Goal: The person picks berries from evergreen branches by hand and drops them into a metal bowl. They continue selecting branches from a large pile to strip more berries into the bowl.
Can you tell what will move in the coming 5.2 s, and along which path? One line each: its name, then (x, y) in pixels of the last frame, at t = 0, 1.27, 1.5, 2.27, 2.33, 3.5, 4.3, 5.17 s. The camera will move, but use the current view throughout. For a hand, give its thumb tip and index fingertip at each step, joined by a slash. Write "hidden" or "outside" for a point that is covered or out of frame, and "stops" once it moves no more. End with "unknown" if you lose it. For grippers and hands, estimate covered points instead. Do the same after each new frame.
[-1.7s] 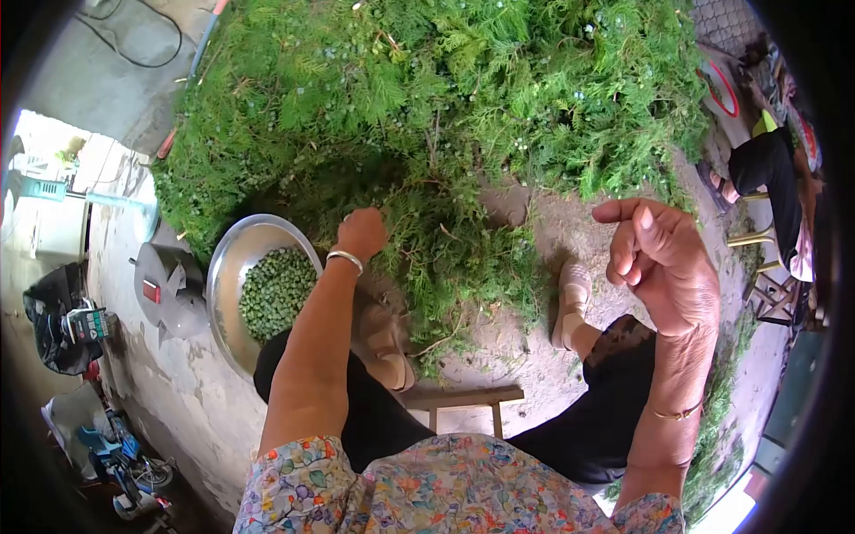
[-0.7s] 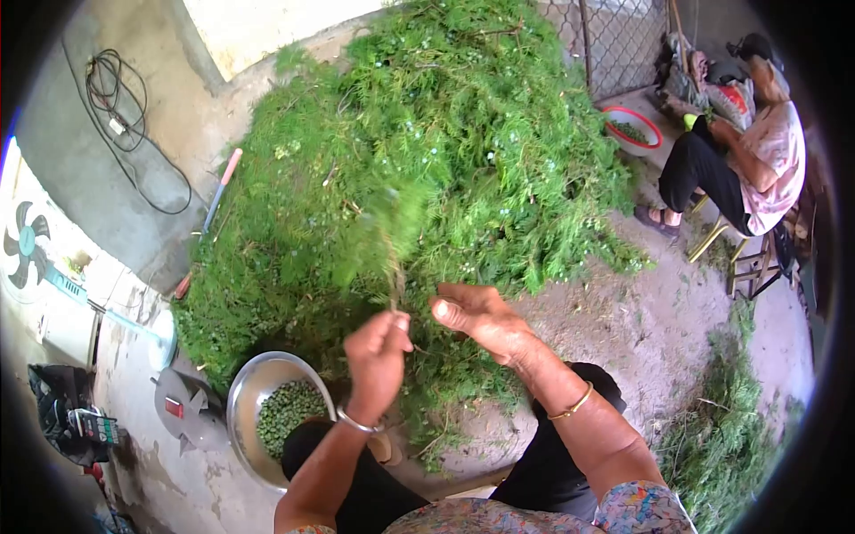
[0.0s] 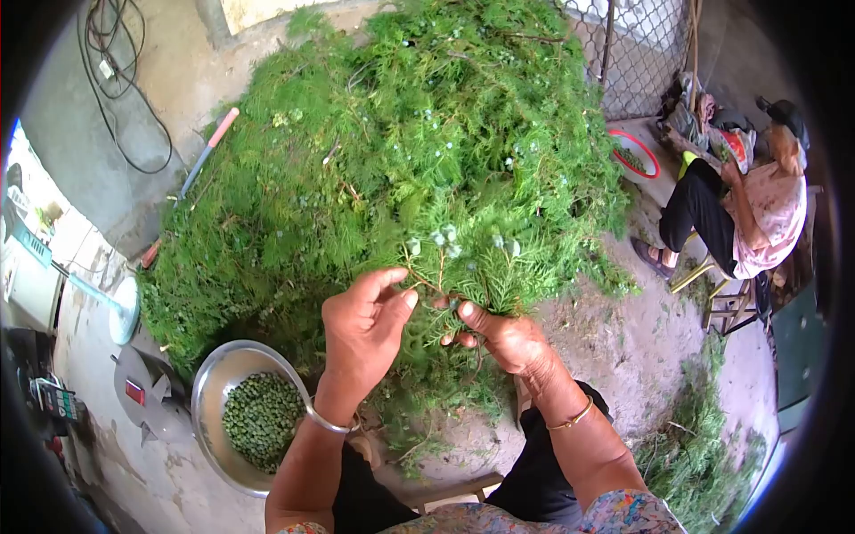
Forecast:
evergreen sprig with berries: (468, 274) (434, 320) (437, 321) (428, 327) (428, 328) (447, 320) (467, 298) (463, 297)
handful of green berries: hidden hidden hidden hidden hidden hidden (352, 295) (376, 324)
left hand: (413, 301)/(406, 280) (404, 299)/(405, 302) (407, 302)/(407, 306) (402, 307)/(398, 307) (405, 305)/(401, 302) (379, 290)/(377, 281) (347, 285)/(360, 271) (383, 298)/(389, 302)
right hand: (462, 299)/(447, 294) (454, 351)/(456, 340) (454, 358)/(457, 347) (456, 364)/(455, 350) (455, 365)/(453, 350) (462, 351)/(442, 333) (454, 326)/(453, 325) (457, 327)/(461, 325)

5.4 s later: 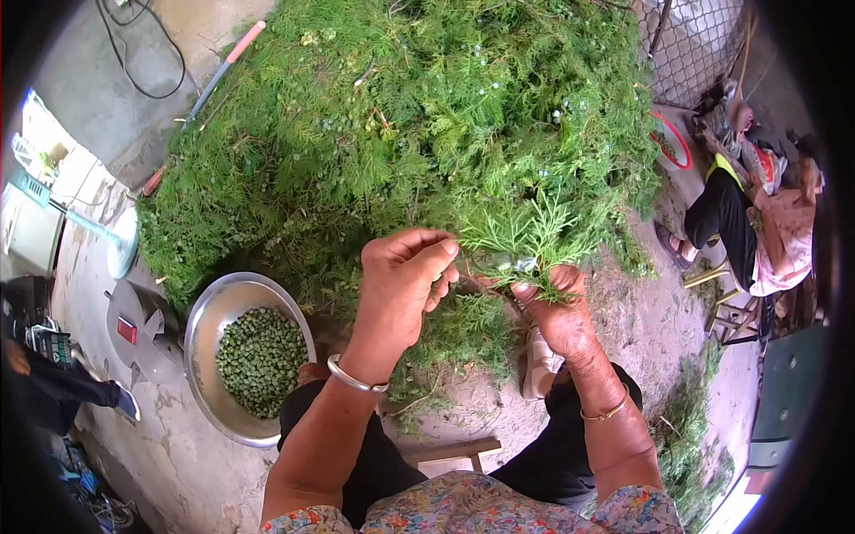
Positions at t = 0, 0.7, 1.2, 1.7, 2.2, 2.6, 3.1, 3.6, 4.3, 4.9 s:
evergreen sprig with berries: (524, 254) (515, 264) (499, 278) (500, 286) (506, 286) (519, 296) (511, 301) (511, 294) (499, 296) (514, 275)
left hand: (452, 243)/(455, 246) (497, 270)/(491, 266) (503, 286)/(496, 270) (487, 287)/(485, 264) (351, 197)/(378, 200) (499, 283)/(501, 276) (488, 304)/(479, 302) (498, 297)/(504, 299) (470, 297)/(470, 299) (230, 295)/(217, 285)
right hand: (508, 291)/(507, 279) (517, 305)/(508, 301) (516, 314)/(518, 305) (519, 322)/(504, 307) (546, 296)/(543, 289) (535, 300)/(528, 300) (520, 312)/(513, 308) (524, 303)/(516, 300) (516, 310)/(508, 303) (563, 275)/(554, 260)

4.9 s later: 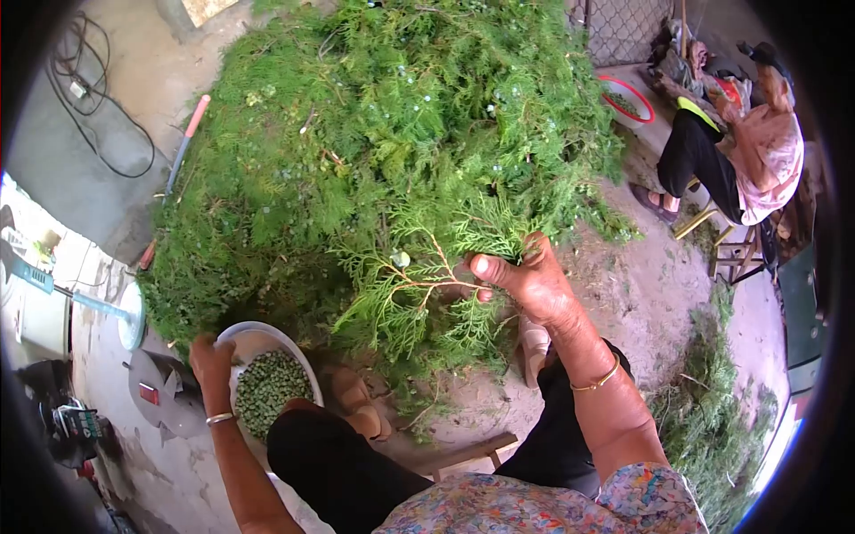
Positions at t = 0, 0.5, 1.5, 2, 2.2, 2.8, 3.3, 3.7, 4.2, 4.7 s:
evergreen sprig with berries: (427, 274) (417, 287) (433, 277) (470, 236) (461, 253) (434, 263) (536, 243) (548, 249) (749, 406) hidden
left hand: (225, 341)/(213, 334) (350, 289)/(344, 275) (346, 255)/(353, 270) (400, 280)/(405, 273) (415, 272)/(421, 263) (347, 252)/(364, 269) (244, 311)/(244, 308) (218, 395)/(216, 384) (379, 358)/(368, 345) (438, 359)/(433, 345)
right hand: (472, 263)/(469, 251) (439, 283)/(445, 273) (442, 296)/(453, 286) (487, 244)/(491, 234) (470, 255)/(473, 251) (452, 279)/(462, 278) (533, 243)/(529, 239) (549, 259)/(547, 261) (764, 415)/(752, 417) (597, 267)/(579, 265)

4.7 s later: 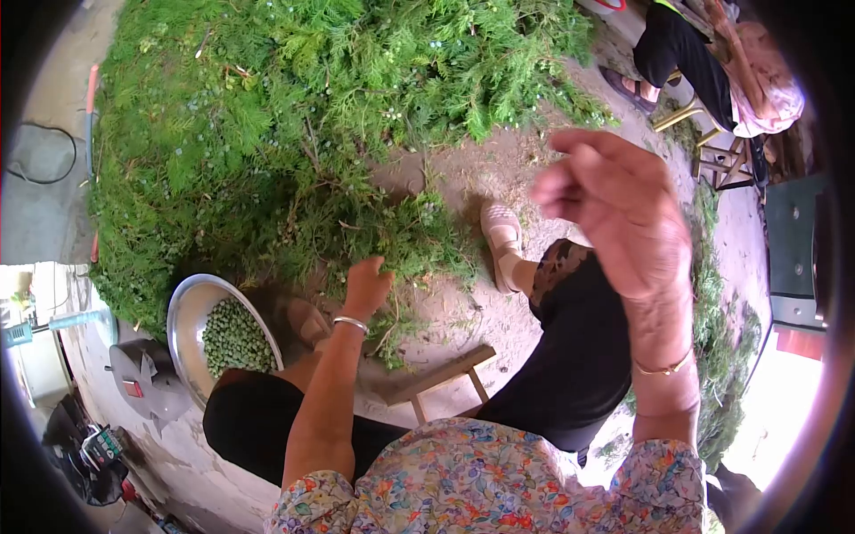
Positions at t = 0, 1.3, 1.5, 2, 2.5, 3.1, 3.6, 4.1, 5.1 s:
evergreen sprig with curved stem: hidden (307, 220) (321, 220) (319, 149) (388, 110) (360, 126) (326, 152) (325, 159) (331, 174)
left hand: (388, 276)/(381, 259) (247, 208)/(247, 186) (247, 211)/(253, 182) (200, 214)/(144, 151) unknown
right hand: (586, 149)/(554, 145) (360, 179)/(350, 163) (315, 224)/(304, 195) (343, 172)/(362, 189) (372, 94)/(381, 137) (351, 140)/(351, 156) (328, 184)/(342, 203) (331, 195)/(348, 213) (307, 210)/(315, 193)

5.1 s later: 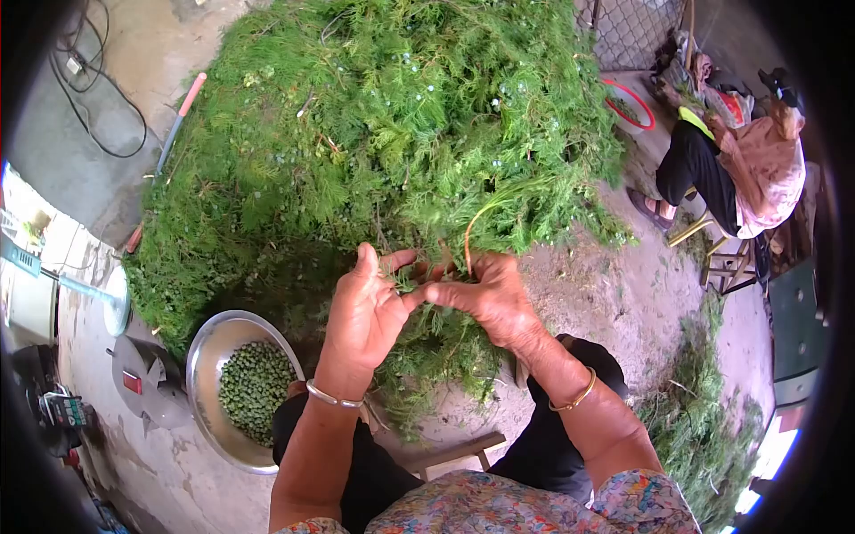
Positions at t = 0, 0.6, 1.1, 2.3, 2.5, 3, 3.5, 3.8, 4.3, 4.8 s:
evergreen sprig with curved stem: (457, 267) (467, 261) (477, 257) (471, 267) (471, 277) (468, 269) (465, 275) (469, 270) (452, 294) (443, 303)
handful of green berries: hidden hidden (394, 268) (337, 263) (366, 275) (421, 288) (426, 290) (430, 292) hidden hidden
left hand: (356, 247)/(399, 255) (426, 282)/(427, 262) (381, 254)/(388, 259) (317, 231)/(343, 247) (356, 250)/(370, 246) (418, 265)/(420, 273) (444, 280)/(437, 288) (424, 273)/(426, 285) (394, 263)/(404, 264) (429, 304)/(428, 289)
right hand: (432, 287)/(435, 277) (441, 269)/(440, 275) (452, 263)/(463, 277) (448, 288)/(444, 307) (446, 302)/(434, 296) (444, 281)/(443, 268) (447, 294)/(443, 291) (447, 288)/(441, 299) (432, 320)/(451, 326) (436, 337)/(454, 334)

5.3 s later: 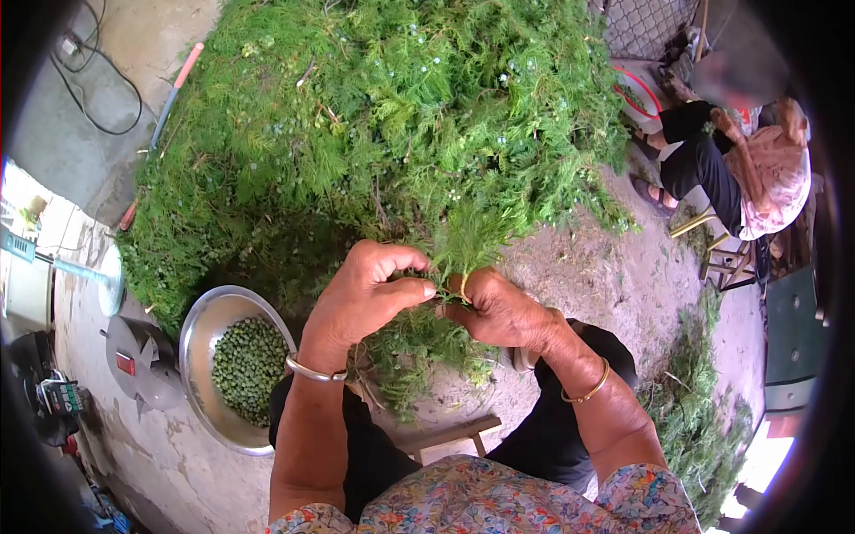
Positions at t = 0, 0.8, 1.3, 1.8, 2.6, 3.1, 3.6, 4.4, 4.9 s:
evergreen sprig with curved stem: (454, 280) (481, 248) (477, 243) (498, 249) (506, 247) (530, 241) (523, 230) (501, 210) (478, 215)
handful of green berries: hidden (358, 253) (412, 262) (377, 253) (321, 238) hidden hidden hidden hidden
left hand: (426, 286)/(430, 276) (354, 226)/(370, 216) (403, 246)/(417, 239) (465, 272)/(457, 261) (294, 209)/(325, 197) (209, 349)/(184, 339) (441, 327)/(444, 278) (480, 281)/(472, 264) (465, 276)/(458, 263)
right hand: (442, 315)/(453, 306) (449, 253)/(449, 257) (450, 254)/(451, 260) (495, 198)/(480, 218) (494, 205)/(488, 217) (525, 182)/(528, 213) (539, 170)/(501, 195) (479, 220)/(484, 230) (454, 231)/(460, 241)

